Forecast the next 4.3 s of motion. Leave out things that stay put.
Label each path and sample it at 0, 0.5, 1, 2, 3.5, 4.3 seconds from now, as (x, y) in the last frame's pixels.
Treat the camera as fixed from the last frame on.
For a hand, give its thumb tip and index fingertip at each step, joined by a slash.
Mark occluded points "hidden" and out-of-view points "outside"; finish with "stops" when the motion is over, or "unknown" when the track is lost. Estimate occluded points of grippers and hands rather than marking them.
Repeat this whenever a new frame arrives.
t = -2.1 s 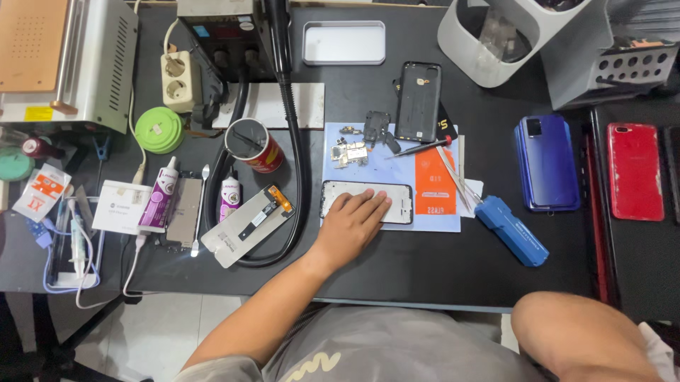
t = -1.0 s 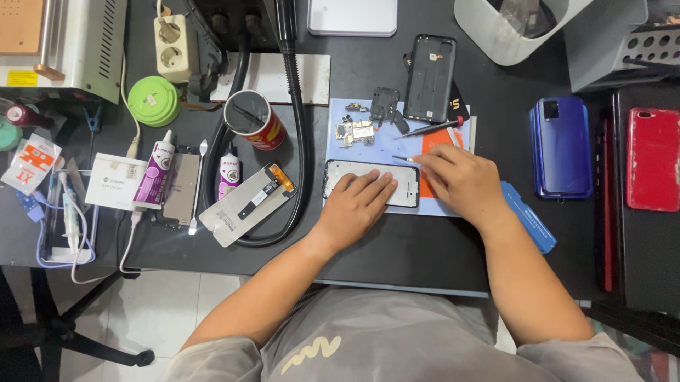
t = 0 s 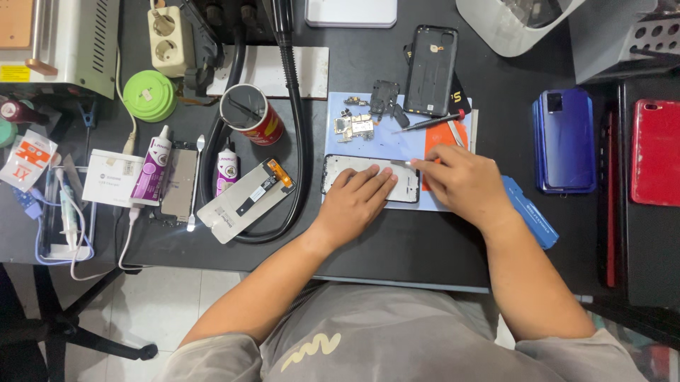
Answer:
thin metal scraper tool: (406, 162) (408, 162) (408, 162) (405, 162) (390, 160) (401, 150)
right hand: (427, 173)/(416, 165) (420, 168)/(419, 165) (418, 168)/(420, 163) (412, 166)/(416, 163) (397, 164)/(404, 162) (392, 168)/(400, 147)

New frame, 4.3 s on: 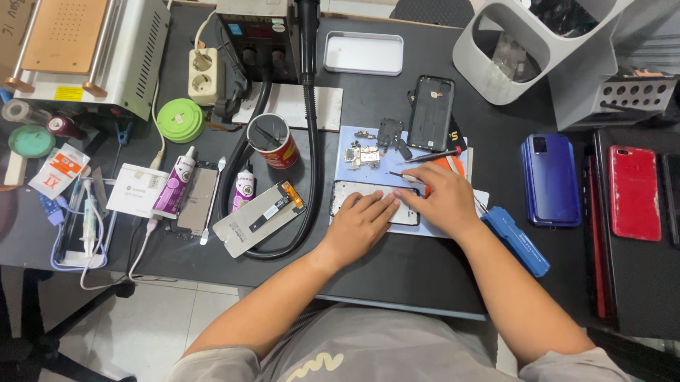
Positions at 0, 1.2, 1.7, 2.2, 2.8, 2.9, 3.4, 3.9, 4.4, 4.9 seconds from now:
thin metal scraper tool: (407, 177) (396, 181) stops
right hand: (398, 192)/(406, 175) (389, 187)/(411, 183) (391, 187)/(408, 182) (390, 189)/(410, 185) (396, 190)/(412, 187) (391, 187)/(410, 184) (384, 185)/(411, 185) (387, 185)/(412, 183) (385, 187)/(411, 187) (392, 187)/(413, 186)

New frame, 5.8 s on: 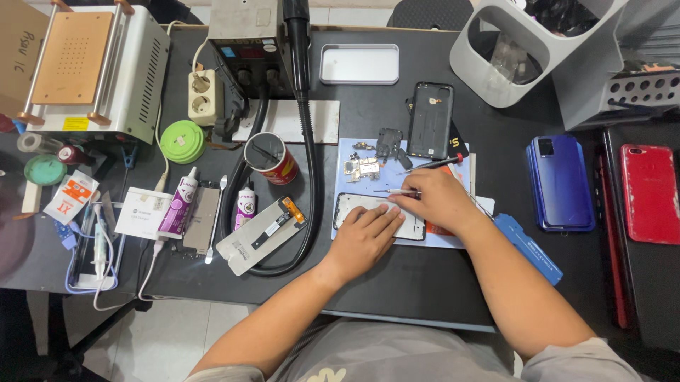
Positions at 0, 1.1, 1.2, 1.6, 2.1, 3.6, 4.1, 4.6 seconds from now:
thin metal scraper tool: (396, 191) (393, 193) (394, 194) (391, 194) (392, 195) (381, 198) (382, 198) (400, 190)
right hand: (395, 200)/(411, 196) (390, 200)/(408, 197) (394, 202)/(407, 200) (390, 201)/(407, 197) (393, 203)/(405, 199) (393, 204)/(398, 196) (389, 205)/(395, 199) (402, 199)/(403, 184)

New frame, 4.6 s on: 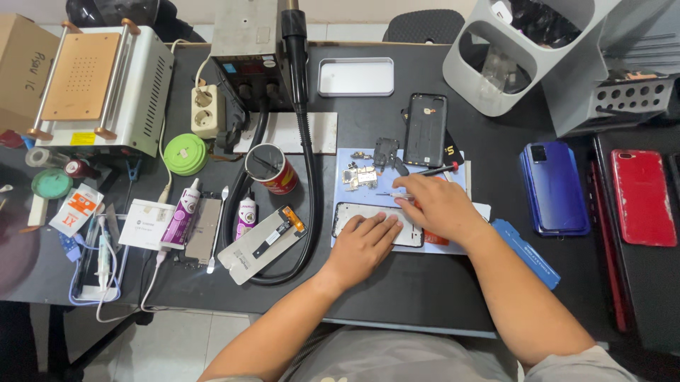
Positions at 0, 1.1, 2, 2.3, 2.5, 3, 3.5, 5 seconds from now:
thin metal scraper tool: (397, 195) (402, 205) (406, 205) (404, 205) (400, 204) (407, 205) stops
right hand: (399, 204)/(400, 189) (427, 219)/(412, 204) (423, 211)/(415, 205) (425, 213)/(414, 205) (417, 213)/(411, 206) (420, 211)/(417, 206) (415, 209)/(414, 205) (413, 207)/(417, 205)

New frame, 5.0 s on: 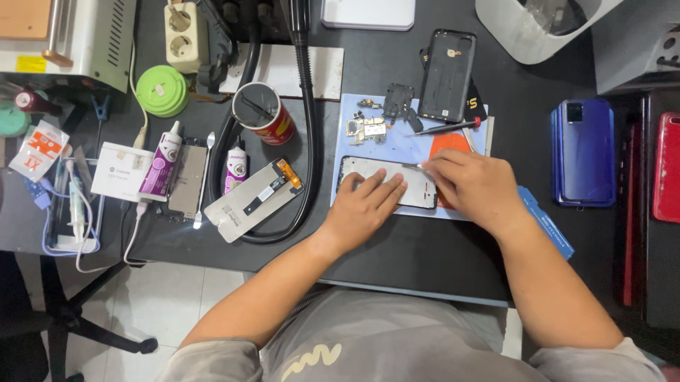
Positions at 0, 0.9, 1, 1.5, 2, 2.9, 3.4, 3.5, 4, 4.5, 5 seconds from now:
thin metal scraper tool: (418, 166) (407, 157) (408, 156) (416, 157) (403, 156) (402, 154) (409, 160) stops
right hand: (425, 170)/(430, 167) (397, 166)/(422, 164) (399, 162)/(422, 159) (399, 165)/(425, 163) (394, 163)/(424, 160) (394, 162)/(426, 161) (433, 170)/(418, 160) (437, 178)/(414, 163) stops

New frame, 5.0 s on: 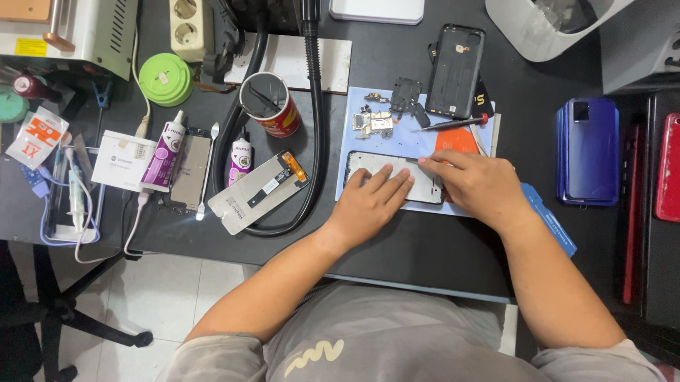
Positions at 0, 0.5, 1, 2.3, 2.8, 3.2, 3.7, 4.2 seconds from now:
right hand: (445, 175)/(424, 161) (445, 175)/(424, 161) (441, 173)/(420, 160) (433, 174)/(421, 161) (433, 172)/(419, 162) (430, 174)/(418, 163) (430, 174)/(420, 163) (404, 163)/(428, 162)

